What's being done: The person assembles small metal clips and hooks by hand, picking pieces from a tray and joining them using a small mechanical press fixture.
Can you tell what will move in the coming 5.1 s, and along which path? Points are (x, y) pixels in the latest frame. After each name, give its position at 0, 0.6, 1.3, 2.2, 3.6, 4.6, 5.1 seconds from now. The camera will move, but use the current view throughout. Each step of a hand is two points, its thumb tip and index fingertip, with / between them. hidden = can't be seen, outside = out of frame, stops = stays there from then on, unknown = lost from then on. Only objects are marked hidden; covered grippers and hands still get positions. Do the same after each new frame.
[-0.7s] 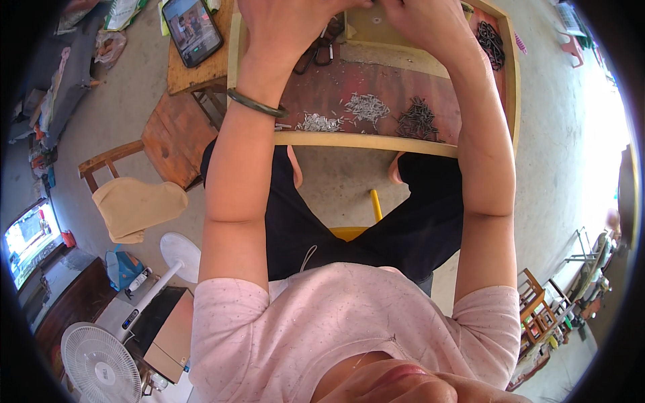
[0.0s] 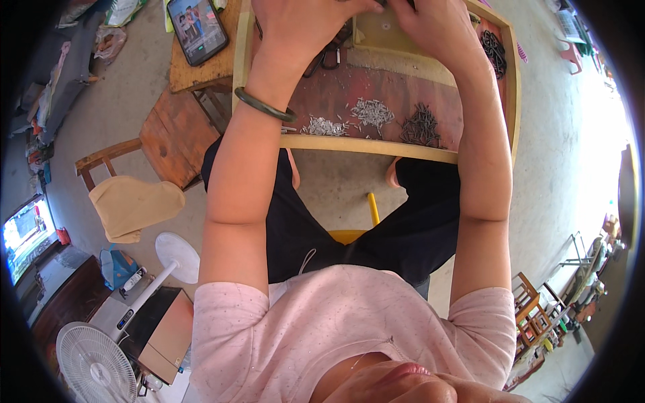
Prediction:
right hand: outside outside (385, 46)/(377, 26) (376, 137)/(375, 125) outside outside outside

